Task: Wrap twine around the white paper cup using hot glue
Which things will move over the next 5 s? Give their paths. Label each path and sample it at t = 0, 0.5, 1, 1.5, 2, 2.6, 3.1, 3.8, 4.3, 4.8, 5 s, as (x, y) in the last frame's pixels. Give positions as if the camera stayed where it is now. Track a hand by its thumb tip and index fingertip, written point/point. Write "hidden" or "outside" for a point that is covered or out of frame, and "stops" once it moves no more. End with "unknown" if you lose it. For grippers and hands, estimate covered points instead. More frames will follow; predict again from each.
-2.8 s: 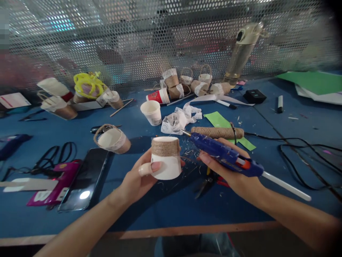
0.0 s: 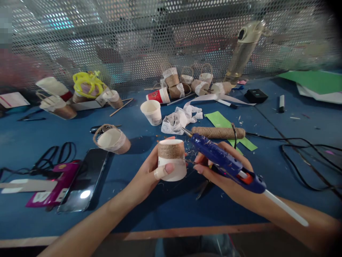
white paper cup partly wrapped in twine: (172, 160) (172, 159) (173, 160) (174, 162) (175, 162) (177, 165) (177, 167) (166, 165) (168, 179) (162, 154) (165, 154)
blue hot glue gun: (224, 161) (224, 163) (222, 160) (217, 145) (214, 144) (211, 145) (210, 146) (213, 136) (209, 144) (246, 168) (231, 163)
long spool of jute twine: (219, 133) (219, 133) (219, 133) (219, 133) (219, 133) (219, 133) (219, 133) (219, 133) (219, 133) (209, 138) (211, 137)
left hand: (172, 163)/(174, 140) (174, 162)/(173, 137) (175, 162)/(174, 138) (177, 166)/(176, 141) (177, 168)/(175, 142) (177, 173)/(176, 145) (177, 174)/(179, 144) (161, 173)/(178, 150) (154, 193)/(181, 147) (158, 159)/(172, 144) (157, 156)/(170, 143)
right hand: (197, 171)/(203, 164) (200, 169)/(204, 161) (198, 167)/(204, 159) (196, 158)/(202, 157) (195, 158)/(200, 157) (192, 159)/(198, 158) (192, 160)/(196, 163) (200, 144)/(200, 138) (192, 157)/(197, 151) (207, 186)/(223, 178) (201, 187)/(213, 172)

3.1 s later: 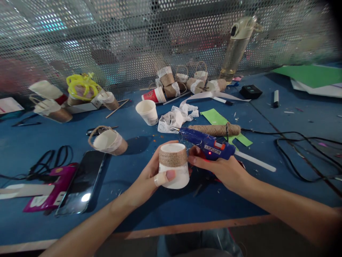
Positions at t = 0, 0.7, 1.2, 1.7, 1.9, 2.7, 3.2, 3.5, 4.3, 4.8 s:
white paper cup partly wrapped in twine: (174, 166) (161, 164) (164, 177) (158, 154) (161, 154) (160, 156) (158, 156) (159, 155) (158, 156) (156, 156)
blue hot glue gun: (205, 143) (209, 133) (205, 141) (240, 163) (226, 159) (226, 155) (223, 171) (223, 176) (222, 177) (220, 172)
long spool of jute twine: (214, 130) (214, 130) (214, 130) (203, 135) (205, 134) stops
left hand: (173, 172)/(175, 143) (156, 172)/(174, 149) (149, 192)/(176, 146) (153, 158)/(168, 143) (152, 155)/(166, 142) (155, 163)/(165, 137) (153, 165)/(163, 135) (159, 165)/(159, 133) (157, 166)/(158, 133) (154, 166)/(158, 142)
right hand: (188, 158)/(192, 161) (196, 142)/(196, 136) (188, 155)/(193, 149) (203, 182)/(218, 174) (198, 184)/(208, 169) (202, 157)/(209, 160) (205, 173)/(215, 177) (205, 178)/(215, 179) (205, 176)/(219, 178) (205, 174)/(220, 174)

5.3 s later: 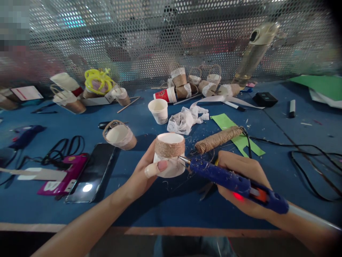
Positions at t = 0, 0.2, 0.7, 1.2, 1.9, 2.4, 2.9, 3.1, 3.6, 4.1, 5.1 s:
white paper cup partly wrapped in twine: (170, 155) (168, 155) (174, 156) (181, 157) (183, 160) (184, 161) (184, 162) (183, 162) (181, 161) (176, 162) (169, 158)
blue hot glue gun: (235, 183) (236, 179) (243, 156) (230, 159) (229, 156) (227, 155) (227, 155) (227, 153) (225, 151) (221, 148) (228, 152)
long spool of jute twine: (219, 140) (219, 140) (219, 140) (219, 140) (219, 140) (219, 140) (219, 140) (219, 140) (219, 140) (214, 126) (214, 129)
left hand: (164, 161)/(172, 137) (162, 162)/(174, 139) (172, 162)/(174, 137) (188, 166)/(180, 140) (186, 167)/(184, 145) (185, 167)/(186, 145) (187, 172)/(190, 148) (186, 172)/(189, 147) (184, 173)/(185, 148) (170, 175)/(184, 149) (159, 169)/(182, 155)
right hand: (216, 180)/(231, 185) (217, 177)/(234, 183) (214, 158)/(220, 164) (201, 168)/(208, 162) (203, 165)/(210, 162) (202, 163)/(209, 163) (200, 164)/(209, 162) (202, 162)/(210, 159) (203, 157)/(212, 156) (204, 154)/(204, 150) (203, 159)/(210, 157)

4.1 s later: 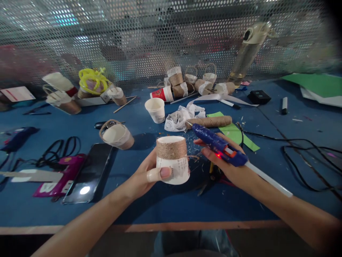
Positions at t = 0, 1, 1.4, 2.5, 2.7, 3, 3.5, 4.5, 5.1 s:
white paper cup partly wrapped in twine: (173, 159) (166, 155) (168, 158) (164, 152) (166, 153) stops
blue hot glue gun: (216, 144) (223, 148) (241, 136) (234, 168) (233, 173) (232, 178) (231, 177) (229, 170) (231, 174)
long spool of jute twine: (209, 123) (210, 126) (206, 126) (200, 116) stops
left hand: (168, 172)/(180, 146) (156, 166)/(178, 152) (161, 170)/(181, 153) (163, 163)/(171, 142) (165, 163)/(170, 139) (167, 160)/(168, 137) (170, 161)/(167, 136) (162, 159)/(171, 141) (164, 155)/(169, 136)
right hand: (201, 151)/(201, 147) (200, 155)/(206, 154) (212, 141)/(220, 144) (211, 166)/(220, 173) (212, 172)/(223, 176) (211, 175)/(228, 176) (214, 172)/(229, 175) (214, 168)/(227, 174) (213, 172)/(227, 176)

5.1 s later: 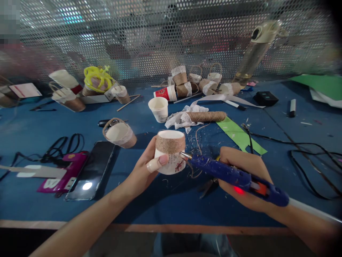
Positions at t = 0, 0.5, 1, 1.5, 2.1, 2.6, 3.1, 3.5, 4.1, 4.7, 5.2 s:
white paper cup partly wrapped in twine: (170, 152) (169, 152) (176, 154) (180, 157) (182, 160) (182, 164) (181, 161) (182, 162) (175, 154) (171, 151) (170, 149)
blue hot glue gun: (236, 178) (230, 164) (227, 157) (230, 151) (226, 148) (225, 151) (223, 151) (221, 153) (226, 153) (234, 171) (234, 179)
left hand: (167, 156)/(172, 136) (163, 152)/(173, 138) (183, 162)/(177, 139) (184, 165)/(180, 143) (184, 168)/(182, 145) (181, 173)/(185, 147) (185, 170)/(184, 147) (184, 172)/(185, 146) (174, 159)/(182, 144) (164, 151)/(179, 140) (167, 157)/(169, 134)
right hand: (216, 174)/(232, 179) (219, 166)/(231, 173) (198, 176)/(202, 154) (202, 159)/(213, 159) (200, 158)/(211, 157) (196, 166)/(213, 160) (198, 166)/(209, 159) (198, 166)/(210, 160) (200, 162)/(207, 160) (213, 173)/(225, 178) (214, 175)/(229, 179)

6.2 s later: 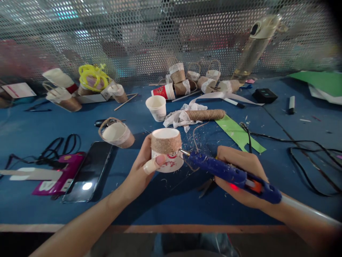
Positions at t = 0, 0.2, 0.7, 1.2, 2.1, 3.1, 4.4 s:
white paper cup partly wrapped in twine: (167, 150) (166, 151) (174, 152) (178, 156) (183, 161) (176, 153) (166, 150)
blue hot glue gun: (231, 174) (230, 172) (228, 156) (229, 149) (226, 147) (227, 155) (233, 179)
left hand: (162, 156)/(165, 136) (160, 155)/(165, 136) (174, 160)/(171, 136) (179, 165)/(173, 136) (182, 170)/(180, 140) (169, 154)/(181, 139) (168, 163)/(166, 135)
right hand: (214, 172)/(231, 177) (216, 170)/(229, 176) (199, 173)/(203, 155) (202, 160)/(212, 164) (200, 159)/(210, 160) (199, 164)/(210, 163) (212, 175)/(228, 179)

